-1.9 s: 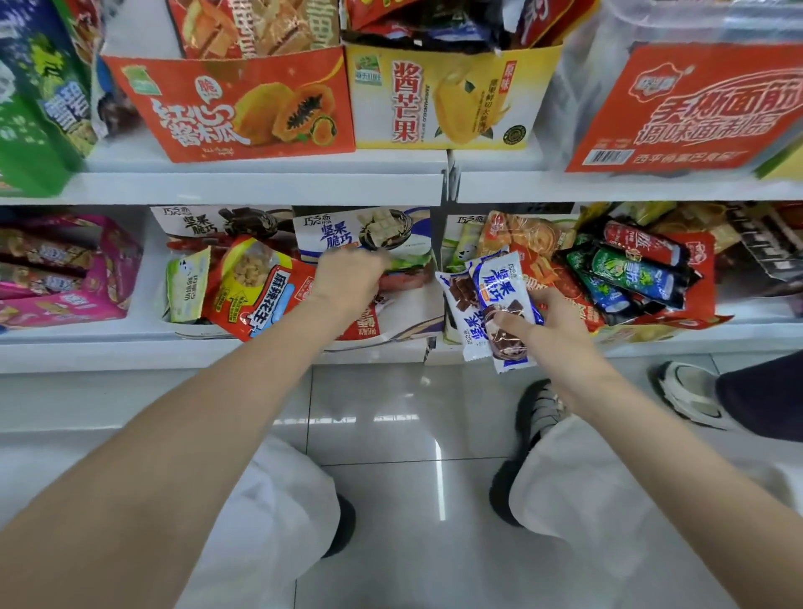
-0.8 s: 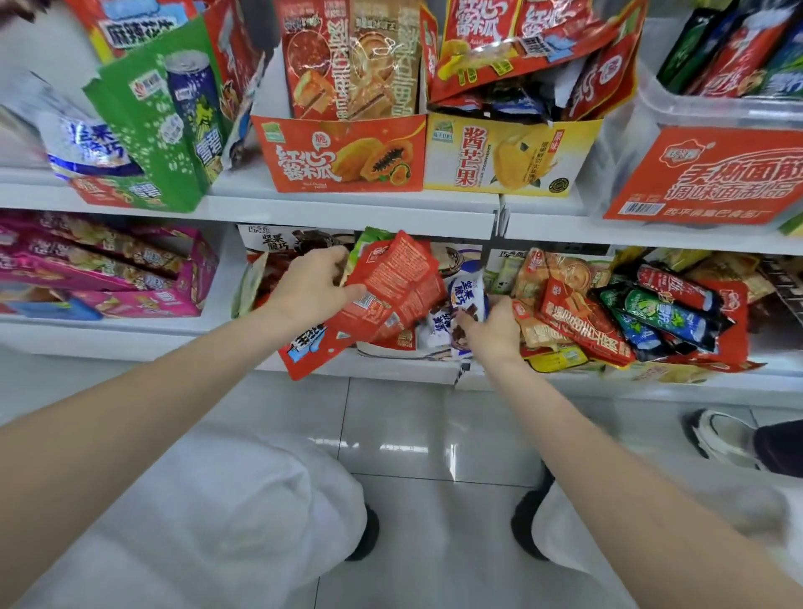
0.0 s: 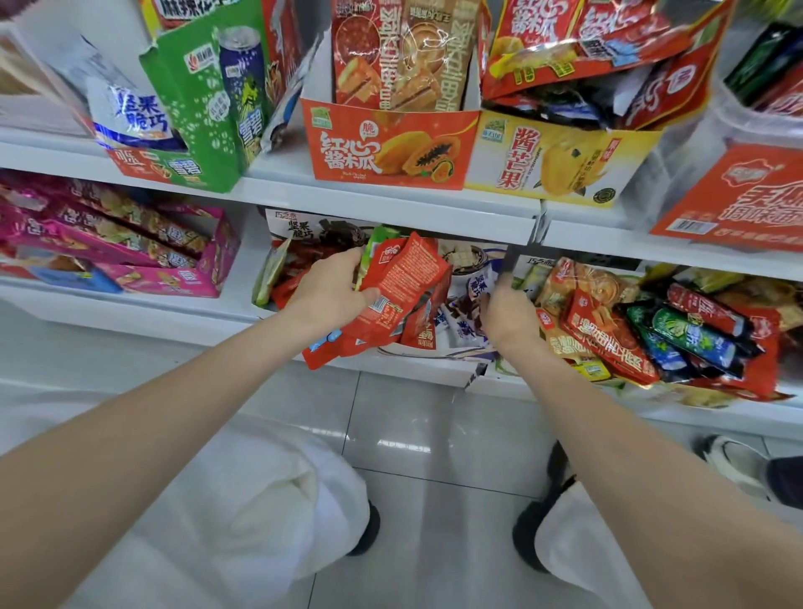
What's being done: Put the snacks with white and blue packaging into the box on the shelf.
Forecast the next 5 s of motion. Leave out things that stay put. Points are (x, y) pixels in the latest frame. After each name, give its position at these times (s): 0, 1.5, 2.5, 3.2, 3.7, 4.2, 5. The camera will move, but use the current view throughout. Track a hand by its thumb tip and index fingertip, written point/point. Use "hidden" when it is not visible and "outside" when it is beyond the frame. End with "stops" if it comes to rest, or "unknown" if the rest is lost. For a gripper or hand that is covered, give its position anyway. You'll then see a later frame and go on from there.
bunch of white and blue chocolate packets: (472, 309) hidden (463, 326) stops
yellow and green snack packet: (375, 251) (428, 204) (369, 138) (359, 131) (349, 142) (306, 68) outside
red spicy peanut bag: (376, 301) (448, 313) (415, 252) (371, 255) (374, 273) (361, 194) (262, 117)
red tomato snack packet: (406, 279) (460, 284) (518, 226) (619, 219) (456, 231) (452, 31) outside
red tomato snack packet: (424, 311) hidden (422, 244) (410, 256) (369, 170) (407, 60) outside
left hand: (383, 287)/(380, 262) (418, 291)/(428, 248) (379, 176)/(408, 196) (383, 199)/(377, 157) (377, 191)/(373, 169) (333, 85)/(329, 69) (240, 39)/(201, 9)
right hand: (488, 298)/(503, 282) (511, 285)/(525, 256) (516, 290)/(510, 282) (621, 112)/(613, 63) (466, 127)/(486, 118) outside outside

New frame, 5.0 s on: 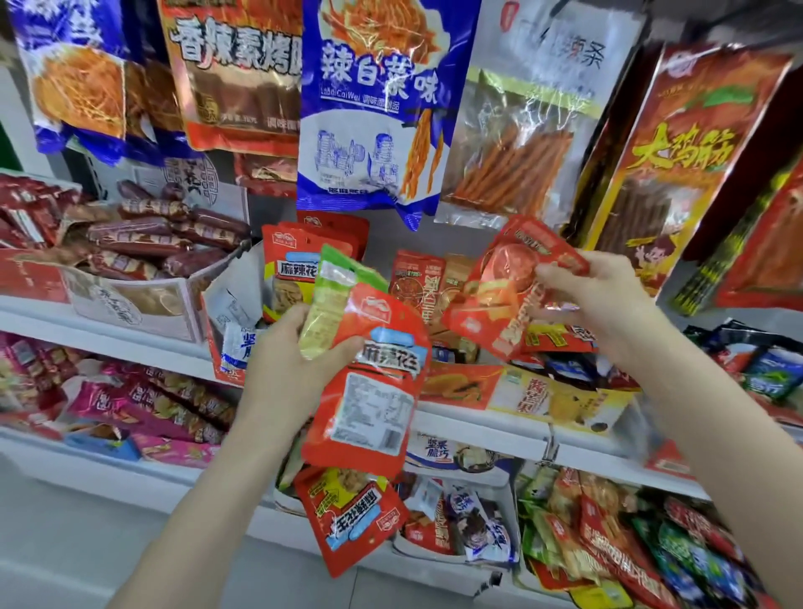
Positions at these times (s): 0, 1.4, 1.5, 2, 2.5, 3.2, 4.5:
yellow and green snack packet: (334, 299) (314, 319) (318, 319) (353, 361) (302, 354) (373, 529) (357, 568)
red spicy peanut bag: (369, 383) (343, 396) (354, 394) (515, 399) (436, 578) (436, 578) outside
red tomato snack packet: (517, 283) (413, 297) stops
red tomato snack packet: (492, 308) (409, 299) (409, 299) (409, 299) (409, 299) hidden hidden
left hand: (364, 336)/(348, 325) (336, 351)/(327, 340) (344, 352)/(339, 335) (352, 356)/(358, 352) (308, 357)/(307, 366) (371, 524)/(363, 529) (346, 567)/(348, 569)
right hand: (532, 267)/(528, 271) (442, 287)/(452, 265) (423, 306)/(419, 303) (555, 352)/(532, 372) (476, 409)/(465, 368) (434, 575)/(423, 545) outside

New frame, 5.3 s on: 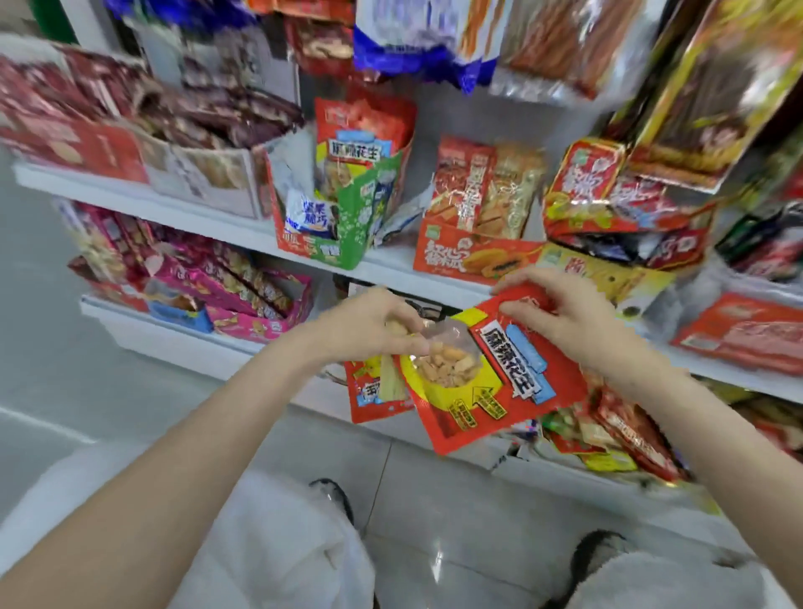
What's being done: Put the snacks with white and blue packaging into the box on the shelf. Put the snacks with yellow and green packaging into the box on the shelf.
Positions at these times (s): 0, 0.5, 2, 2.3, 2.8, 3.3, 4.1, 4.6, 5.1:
yellow and green snack packet: (394, 370) (339, 188) (487, 262) (577, 324) (678, 431) (578, 375) (551, 389) stops
red spicy peanut bag: (489, 368) (423, 10) (349, 141) stops
bunch of red tomato snack packets: (637, 433) (637, 433) (637, 433) (637, 433) (637, 433) (637, 433) (628, 412) (695, 406) (537, 409)
left hand: (432, 349)/(427, 345) (310, 163)/(324, 168) (432, 264)/(451, 270) (542, 318)/(539, 305) (578, 405)/(586, 397) (566, 437)/(576, 407) (557, 440)/(595, 421) (594, 435)/(602, 427) (523, 379)/(537, 354)
right hand: (495, 306)/(491, 292) (502, 3)/outside (510, 241)/(499, 248) (591, 354)/(601, 290) (699, 431)/(723, 460) (612, 376)/(596, 365) (623, 439)/(636, 404) (701, 420)/(699, 417) (558, 411)/(546, 370)

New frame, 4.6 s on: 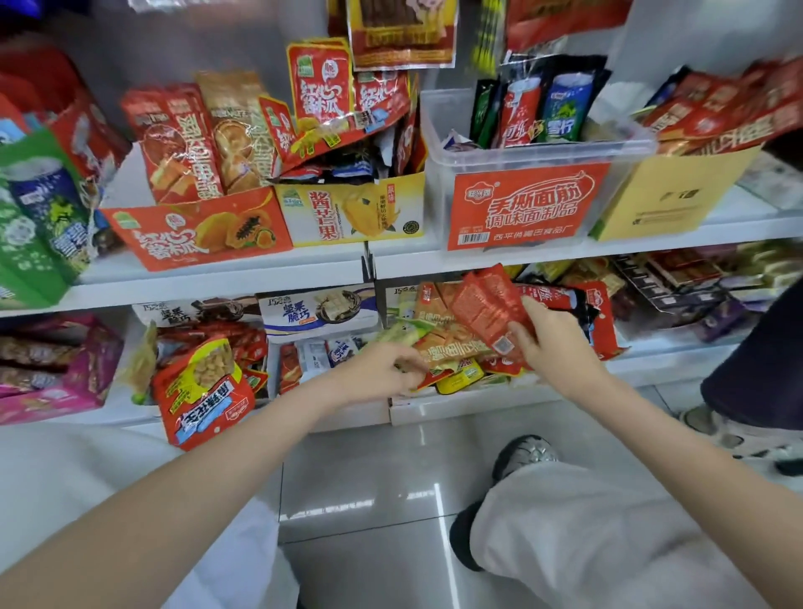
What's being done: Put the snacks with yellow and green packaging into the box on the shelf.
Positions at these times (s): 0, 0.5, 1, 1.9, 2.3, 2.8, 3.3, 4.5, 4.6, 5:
bunch of red tomato snack packets: (492, 311) (305, 397) (202, 294) (132, 133) (172, 160) stops
white and light blue snack packet: (97, 215) (97, 215) (97, 215) (113, 184) (126, 180) (128, 182) (175, 241) (346, 381) (320, 360) (310, 359)
left hand: (423, 377)/(434, 362) (303, 361)/(305, 328) (183, 305)/(174, 235) (89, 240)/(83, 185) (93, 230)/(98, 184) (119, 220)/(112, 176) (63, 211)/(49, 158) (214, 411)/(227, 394) (199, 421)/(212, 398) (198, 467)/(213, 414)
right hand: (508, 320)/(510, 316) (318, 393)/(320, 342) (235, 278)/(221, 257) (132, 68)/(138, 70) (176, 149)/(157, 95) (181, 130)/(153, 83) (175, 280)/(194, 214) (336, 397)/(340, 393) (319, 383)/(330, 368) (319, 410)/(324, 395)

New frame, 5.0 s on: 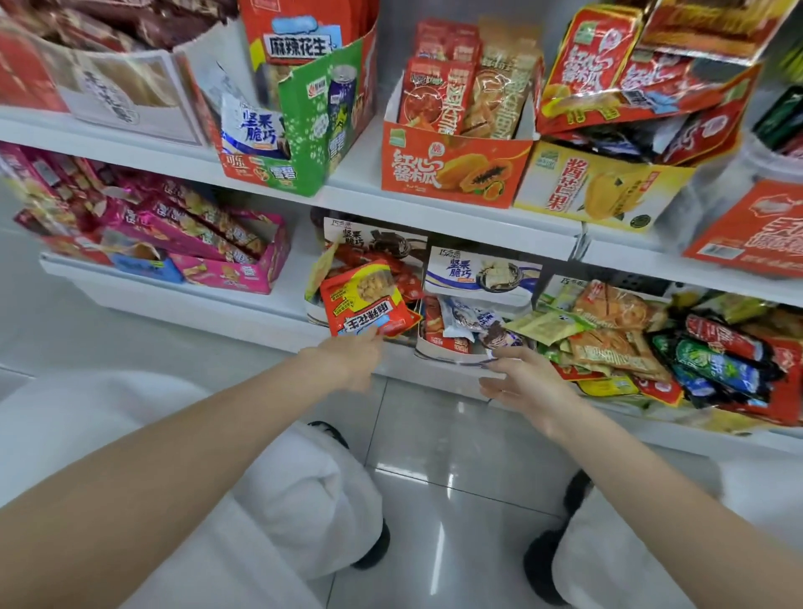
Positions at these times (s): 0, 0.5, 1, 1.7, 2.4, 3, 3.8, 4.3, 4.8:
red spicy peanut bag: (368, 303) (473, 312) (545, 308) (615, 249) (287, 34) (267, 52) (270, 61) stops
white and blue chocolate packet: (253, 128) (253, 128) (253, 128) (253, 128) (253, 128) (253, 128) (252, 52) outside (319, 36)
left hand: (363, 373)/(377, 334) (457, 262)/(474, 255) (529, 254)/(546, 224) (528, 235)/(571, 182) (214, 112)/(203, 47) (201, 113)/(196, 43) (209, 101)/(198, 34) (212, 84)/(199, 22) (206, 81)/(211, 68)
right hand: (485, 365)/(486, 354) (501, 325)/(489, 296) (575, 319)/(570, 309) (668, 244)/(663, 216) outside outside (251, 93)/(229, 13) (301, 6)/outside (322, 53)/(299, 44)

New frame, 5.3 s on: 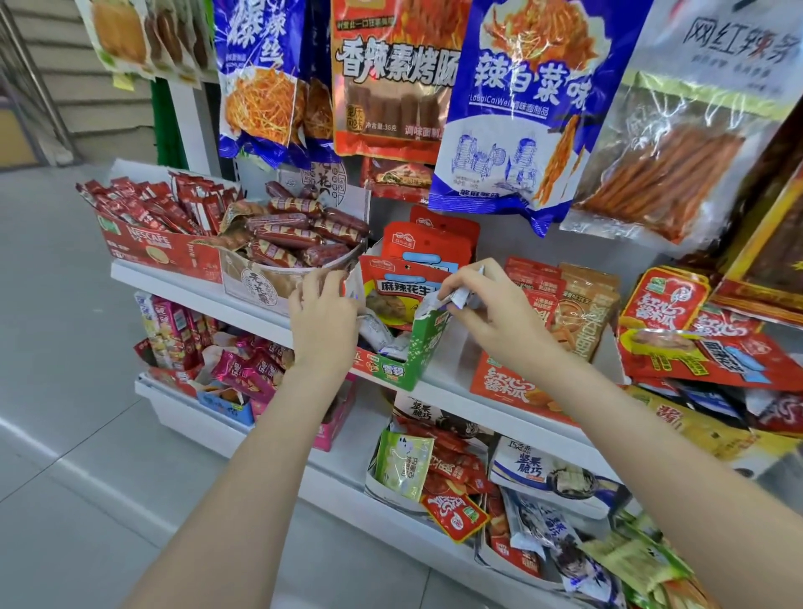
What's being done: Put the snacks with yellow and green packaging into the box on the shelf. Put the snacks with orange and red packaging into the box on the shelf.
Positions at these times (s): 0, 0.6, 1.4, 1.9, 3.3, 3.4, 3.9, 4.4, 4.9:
white and blue chocolate packet: (452, 296) (582, 423) outside (661, 592) (576, 546) (570, 540) (573, 542) (553, 542) (557, 543)
white and blue chocolate packet: (375, 331) (458, 424) (591, 479) (584, 585) (536, 524) (537, 527) (544, 525) (530, 536) (539, 535)
left hand: (355, 321)/(356, 308) (426, 377)/(419, 392) (592, 459)/(593, 455) (577, 561)/(572, 533) (519, 548)/(516, 522) (523, 549)/(523, 515) (523, 520)/(529, 511) (534, 582)/(542, 567) (483, 537)/(495, 525)
right hand: (449, 304)/(438, 299) (554, 381)/(568, 325) (800, 539)/(756, 504) (646, 594)/(631, 578) (574, 533)/(585, 520) (561, 542)/(572, 522) (587, 554)/(578, 528) (567, 563)/(548, 519) (566, 526)/(559, 508)

